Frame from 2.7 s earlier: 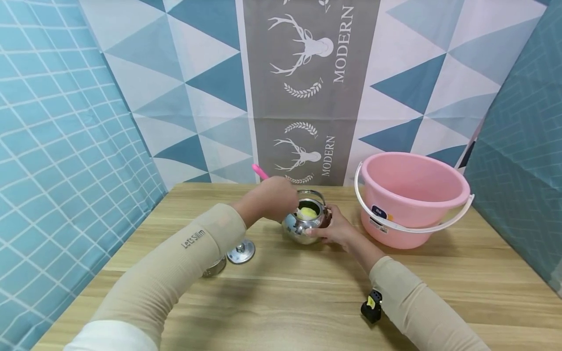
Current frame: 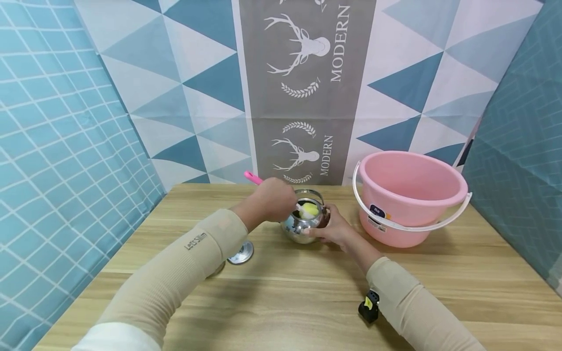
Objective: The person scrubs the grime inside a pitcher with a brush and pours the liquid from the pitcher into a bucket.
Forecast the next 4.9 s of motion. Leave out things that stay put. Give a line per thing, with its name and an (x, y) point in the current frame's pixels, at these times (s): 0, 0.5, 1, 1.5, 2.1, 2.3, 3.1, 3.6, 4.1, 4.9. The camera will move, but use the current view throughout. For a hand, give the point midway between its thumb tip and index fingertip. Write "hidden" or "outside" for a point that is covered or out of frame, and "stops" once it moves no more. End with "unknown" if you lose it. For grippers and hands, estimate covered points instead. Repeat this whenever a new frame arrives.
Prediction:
left hand: (283, 211) (280, 214) (275, 211) (270, 207) (276, 198) (278, 200) (280, 209) (276, 211) (275, 207) (277, 202)

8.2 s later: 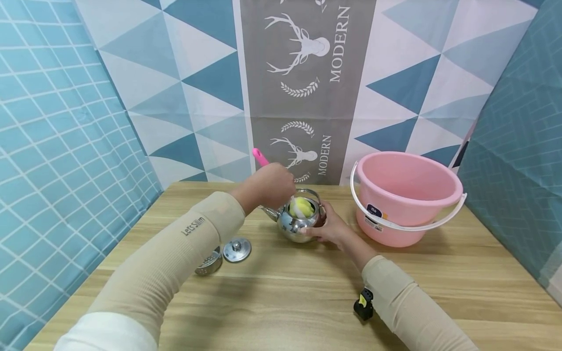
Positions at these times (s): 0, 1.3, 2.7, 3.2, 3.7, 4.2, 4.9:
pink-handled yellow sponge brush: (291, 198) (286, 192) (279, 188) (274, 185) (267, 187) (260, 191) (254, 196)
left hand: (274, 197) (272, 191) (264, 189) (259, 188) (252, 190) (249, 196) (247, 200)

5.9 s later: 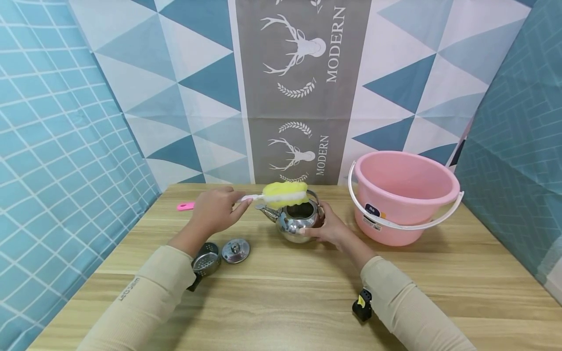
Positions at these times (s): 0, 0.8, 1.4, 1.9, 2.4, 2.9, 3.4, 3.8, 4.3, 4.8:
pink-handled yellow sponge brush: (249, 198) (252, 202) (250, 202) (234, 195) (211, 197) (197, 208) (199, 222) (201, 227) (205, 230) (204, 231)
left hand: (243, 200) (240, 209) (240, 209) (224, 202) (202, 204) (186, 216) (188, 229) (189, 236) stops

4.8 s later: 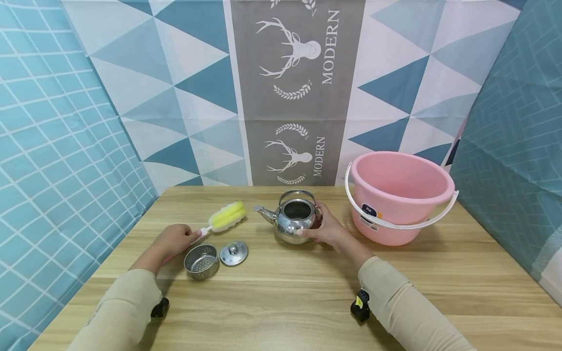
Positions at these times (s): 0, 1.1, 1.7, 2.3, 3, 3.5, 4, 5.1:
stainless steel teapot pitcher: (296, 219) (296, 220) (296, 220) (296, 220) (296, 221) (297, 221) (297, 221) (298, 205)
left hand: (188, 241) (194, 235) (218, 221) (239, 215) (257, 211) (265, 210) (272, 210) (271, 191)
right hand: (301, 219) (301, 218) (301, 217) (302, 216) (319, 205) (313, 207) (315, 207) (315, 189)

